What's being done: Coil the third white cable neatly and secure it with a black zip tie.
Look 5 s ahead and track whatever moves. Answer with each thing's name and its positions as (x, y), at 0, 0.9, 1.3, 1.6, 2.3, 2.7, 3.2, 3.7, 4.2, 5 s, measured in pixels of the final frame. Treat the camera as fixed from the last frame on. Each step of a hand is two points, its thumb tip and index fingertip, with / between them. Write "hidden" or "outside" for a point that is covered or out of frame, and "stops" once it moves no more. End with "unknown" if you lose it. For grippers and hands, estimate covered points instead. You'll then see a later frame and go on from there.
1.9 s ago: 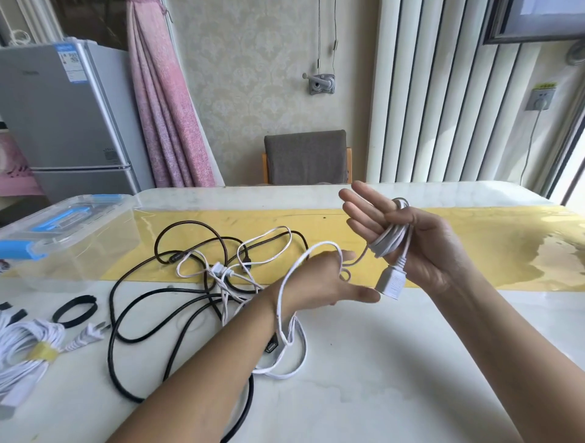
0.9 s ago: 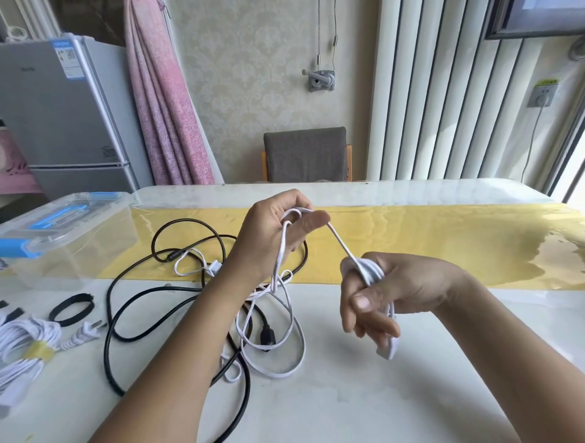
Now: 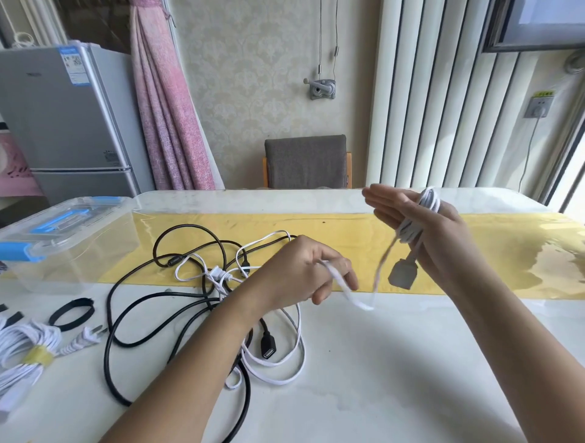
white extension cable: (411, 228) (347, 295) (344, 288) (398, 244) (390, 230) (365, 292) (370, 294) (434, 221) (418, 231) (358, 297)
left hand: (352, 264)/(351, 291) (238, 168)/(238, 205) (271, 206)/(272, 230) (308, 245)/(307, 270) (384, 296)/(369, 318) (368, 256)/(350, 274) (346, 235)/(327, 258) (365, 269)/(353, 299) (352, 261)/(343, 276) (349, 237)/(317, 263)
right hand: (394, 200)/(371, 191) (325, 253)/(302, 319) (316, 294)/(315, 331) (387, 212)/(363, 196) (368, 221)/(350, 218) (331, 264)/(319, 291) (331, 263)/(314, 288) (423, 183)/(401, 171) (402, 203)/(381, 205) (328, 326)/(345, 355)

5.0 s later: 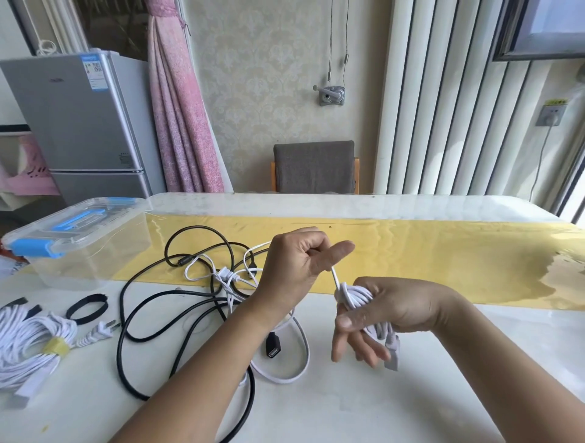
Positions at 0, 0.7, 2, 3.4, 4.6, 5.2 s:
white extension cable: (361, 300) (398, 243) (358, 323) (537, 184) (450, 246) (454, 209)
left hand: (354, 241)/(322, 265) (352, 254)/(336, 288) (348, 239)/(320, 283) (328, 257)/(322, 266) (412, 279)/(401, 251) (329, 259)/(340, 258)
right hand: (332, 327)/(347, 356) (390, 205)/(358, 184) (341, 367)/(336, 401) (496, 179)/(493, 156) (419, 210)/(389, 198) (444, 181)/(430, 170)

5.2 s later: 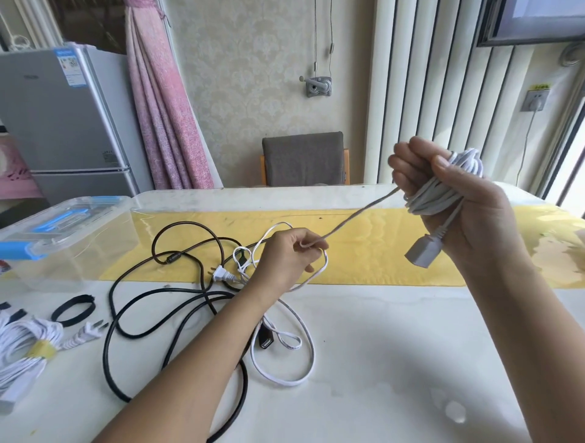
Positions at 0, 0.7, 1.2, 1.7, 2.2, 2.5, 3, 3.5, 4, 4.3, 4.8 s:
white extension cable: (437, 194) (429, 210) (423, 209) (401, 212) (355, 292) (377, 256) (398, 204) (419, 201) (363, 256) (355, 244) (391, 242)
left hand: (318, 250)/(328, 248) (339, 251)/(329, 267) (352, 236)/(337, 263) (346, 241)/(341, 265) (259, 187)/(265, 207) (287, 208)/(289, 231) (349, 257)/(341, 285) (371, 281)/(356, 300) (328, 227)/(327, 250) (316, 215)/(316, 240) (345, 232)/(329, 272)
right hand: (426, 165)/(411, 154) (432, 180)/(422, 164) (420, 184)/(404, 168) (377, 221)/(391, 242) (318, 280)/(338, 318) (355, 225)/(350, 235) (369, 204)/(362, 216) (393, 195)/(378, 189) (335, 220)/(338, 276) (325, 255)/(344, 290) (366, 207)/(332, 196)

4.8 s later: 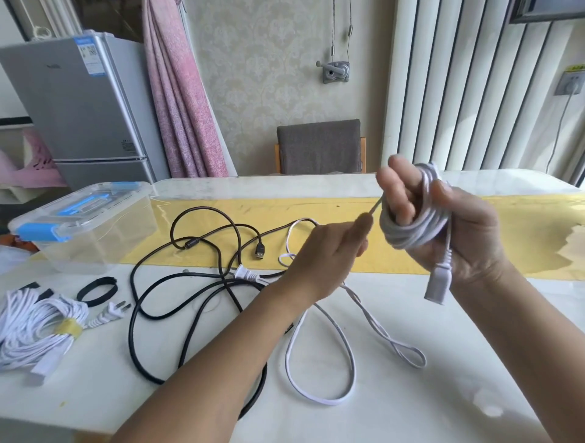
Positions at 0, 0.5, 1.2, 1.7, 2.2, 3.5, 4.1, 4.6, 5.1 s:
white extension cable: (422, 224) (442, 185) (388, 205) (360, 281) (433, 239) (393, 243) (393, 212) (362, 242) (371, 239)
left hand: (371, 215)/(353, 256) (355, 216)/(364, 224) (344, 200)/(338, 236) (302, 177)/(290, 217) (345, 207)/(330, 252) (348, 242)/(349, 238) (345, 242)/(356, 266) (338, 208)/(347, 218) (348, 248)/(356, 233)
right hand: (396, 186)/(360, 174) (433, 160)/(409, 131) (357, 217)/(369, 246) (347, 317)/(366, 341) (396, 202)/(362, 199) (368, 270)/(393, 280) (363, 223)/(375, 246) (349, 259)/(368, 278) (356, 260)/(359, 279)

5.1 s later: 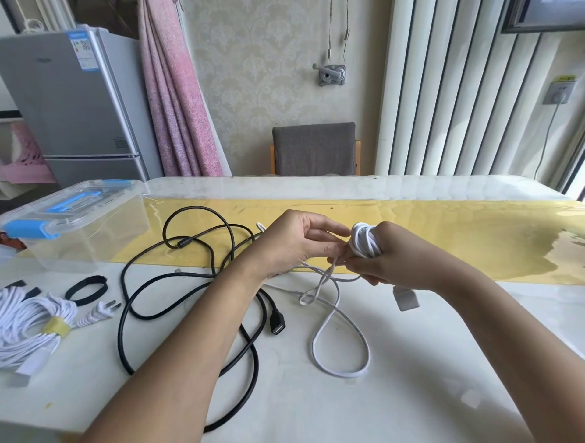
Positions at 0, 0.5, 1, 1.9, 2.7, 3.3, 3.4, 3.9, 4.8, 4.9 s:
white extension cable: (364, 241) (407, 227) (469, 206) (369, 242) (384, 245) (412, 189) (418, 189) (366, 252) (456, 184) (477, 161)
left hand: (341, 250)/(349, 235) (225, 195)/(217, 171) (230, 220)/(240, 217) (349, 204)/(335, 230) (345, 207)/(333, 240) (361, 250)/(341, 268) (358, 240)/(328, 261) (318, 226)/(294, 240) (327, 245)/(323, 259) (329, 235)/(323, 252)
right hand: (349, 262)/(352, 281) (378, 251)/(384, 262) (450, 182)/(444, 197) (352, 255)/(370, 282) (355, 223)/(326, 238) (389, 194)/(377, 200) (385, 200)/(391, 216) (333, 260)/(350, 290) (441, 163)/(435, 132) (443, 169)/(425, 157)

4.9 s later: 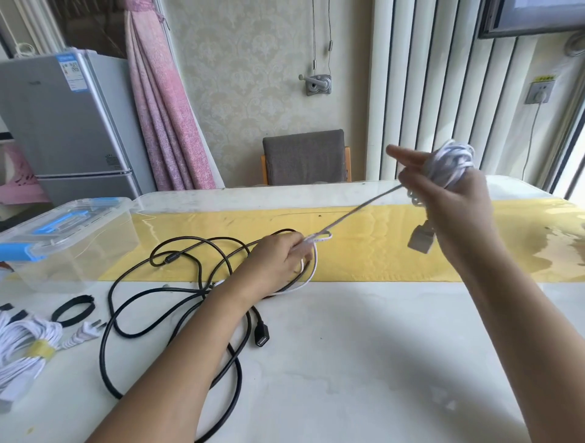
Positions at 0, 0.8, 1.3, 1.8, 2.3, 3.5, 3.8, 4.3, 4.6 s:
white extension cable: (446, 166) (412, 212) (359, 268) (425, 222) (441, 211) (387, 197) (372, 223) (339, 265) (364, 249)
left hand: (311, 244)/(307, 261) (352, 276)/(356, 284) (271, 191)/(284, 218) (192, 195)/(190, 205) (230, 269)/(225, 237) (364, 268)/(356, 290) (351, 244)/(333, 271) (307, 211)/(297, 240) (317, 212)/(319, 259)
right hand: (415, 176)/(396, 165) (404, 229)/(394, 233) (331, 237)/(336, 296) (429, 171)/(433, 185) (447, 161)/(428, 163) (383, 220)/(359, 210) (364, 240)/(364, 255) (324, 242)/(314, 263) (357, 202)/(349, 211)

